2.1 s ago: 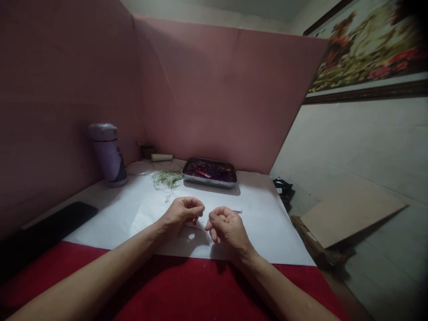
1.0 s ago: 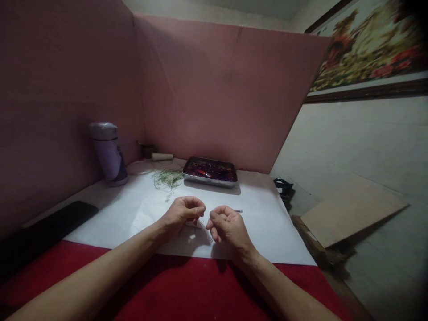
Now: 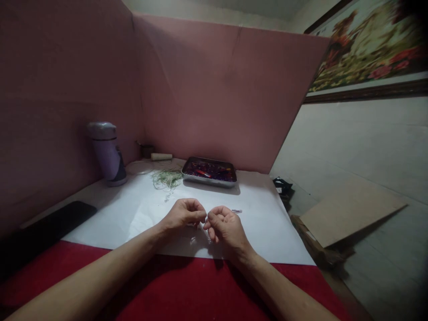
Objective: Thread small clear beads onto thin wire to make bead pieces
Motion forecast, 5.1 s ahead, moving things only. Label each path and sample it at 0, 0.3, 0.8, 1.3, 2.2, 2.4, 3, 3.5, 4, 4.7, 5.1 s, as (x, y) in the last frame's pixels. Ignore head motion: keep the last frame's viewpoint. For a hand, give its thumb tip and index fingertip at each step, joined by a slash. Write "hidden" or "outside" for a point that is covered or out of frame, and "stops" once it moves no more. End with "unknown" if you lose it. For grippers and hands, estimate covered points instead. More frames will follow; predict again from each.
thin wire strung with clear beads: (206, 219) (206, 219) (204, 221) (205, 224) (208, 238) (209, 237) (208, 237) (207, 236) (207, 233) stops
left hand: (208, 213)/(203, 216) (209, 212)/(202, 217) (206, 206)/(200, 212) (201, 197)/(196, 204) (197, 212)/(200, 209) (203, 216)/(207, 219) (203, 214)/(206, 215) (200, 204)/(198, 204) (202, 206)/(202, 204) (203, 208)/(202, 207) (204, 209)/(203, 206)

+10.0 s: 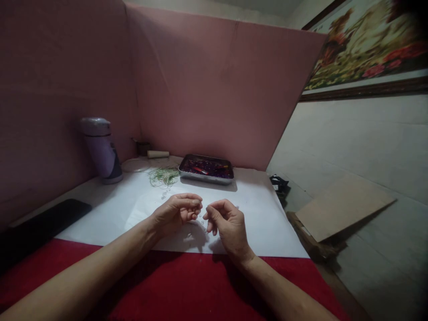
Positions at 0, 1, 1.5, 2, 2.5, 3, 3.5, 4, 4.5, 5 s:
thin wire strung with clear beads: (205, 227) (204, 227) (204, 225) (203, 217) (199, 218) (194, 224) (197, 225) (198, 227) (198, 208) (198, 214)
left hand: (199, 205)/(201, 201) (199, 205)/(201, 201) (201, 207)/(202, 206) (205, 208)/(200, 213) (192, 189)/(189, 195) (167, 169)/(161, 175) (155, 165)/(148, 168) (173, 171)/(166, 175) (174, 171)/(167, 177) (188, 184)/(182, 191)
right hand: (209, 207)/(210, 212) (209, 206)/(210, 211) (208, 206)/(210, 212) (205, 208)/(207, 214) (213, 202)/(213, 206) (247, 183)/(247, 187) (263, 181)/(263, 186) (249, 185)/(249, 189) (254, 181)/(254, 185) (233, 187)/(233, 192)

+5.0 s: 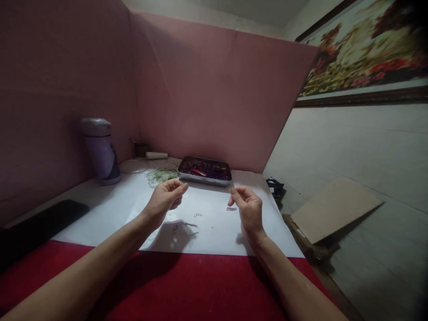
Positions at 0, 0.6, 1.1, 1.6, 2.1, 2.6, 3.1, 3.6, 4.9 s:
thin wire strung with clear beads: (198, 215) (199, 214) (204, 214) (205, 213) (206, 215) (199, 215) (203, 215) (205, 215) (206, 212)
left hand: (188, 185)/(183, 192) (197, 201)/(199, 194) (201, 204)/(202, 197) (208, 209)/(207, 202) (208, 211)/(209, 209) (198, 199)/(197, 204) (198, 213)/(203, 216) (204, 208)/(202, 208) (203, 209)/(201, 206)
right hand: (233, 188)/(233, 193) (217, 205)/(214, 200) (216, 202)/(212, 195) (207, 206)/(203, 212) (205, 213)/(206, 221) (209, 208)/(211, 213) (212, 207)/(213, 212) (210, 210)/(211, 216) (211, 211)/(212, 219)

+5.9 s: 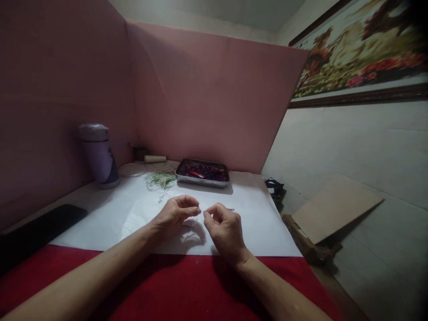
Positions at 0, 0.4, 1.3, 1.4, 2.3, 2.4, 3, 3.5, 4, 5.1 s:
thin wire strung with clear beads: (202, 213) (202, 213) (200, 212) (199, 212) (199, 212) (199, 212) (198, 221) (199, 230) (200, 201) (195, 218)
left hand: (199, 211)/(197, 205) (200, 211)/(197, 205) (200, 213)/(198, 206) (200, 214)/(197, 206) (195, 198)/(196, 205) (194, 197)/(197, 207) (193, 199)/(192, 201) (168, 175)/(160, 181) (163, 174)/(156, 181) (170, 183)/(163, 186)
right hand: (207, 213)/(208, 220) (207, 213)/(208, 221) (203, 214)/(200, 216) (203, 216)/(197, 216) (205, 213)/(201, 212) (205, 212)/(201, 212) (209, 208)/(207, 199) (237, 192)/(232, 190) (241, 193)/(235, 190) (212, 210)/(220, 217)

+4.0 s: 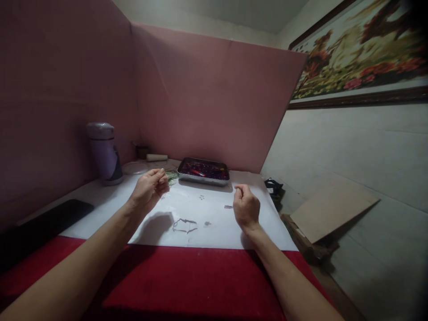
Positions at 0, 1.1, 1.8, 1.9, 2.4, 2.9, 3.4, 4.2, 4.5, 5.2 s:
thin wire strung with clear beads: (201, 197) (196, 214) (193, 206) (194, 207) (194, 208) (193, 206) (191, 209) (197, 213) (198, 213) (196, 205)
left hand: (167, 171)/(160, 177) (173, 180)/(166, 183) (191, 208)/(193, 204) (191, 210)/(195, 207) (192, 209)/(194, 208) (191, 207)/(191, 208) (190, 207)/(191, 209) (197, 212)/(195, 215) (196, 210)/(195, 214) (191, 205)/(190, 205)
right hand: (240, 190)/(235, 187) (213, 207)/(220, 213) (211, 204)/(218, 214) (212, 203)/(220, 213) (213, 201)/(221, 211) (213, 201)/(220, 212) (199, 216)/(202, 208) (202, 214)/(199, 213) (205, 212)/(203, 216) (210, 205)/(212, 210)

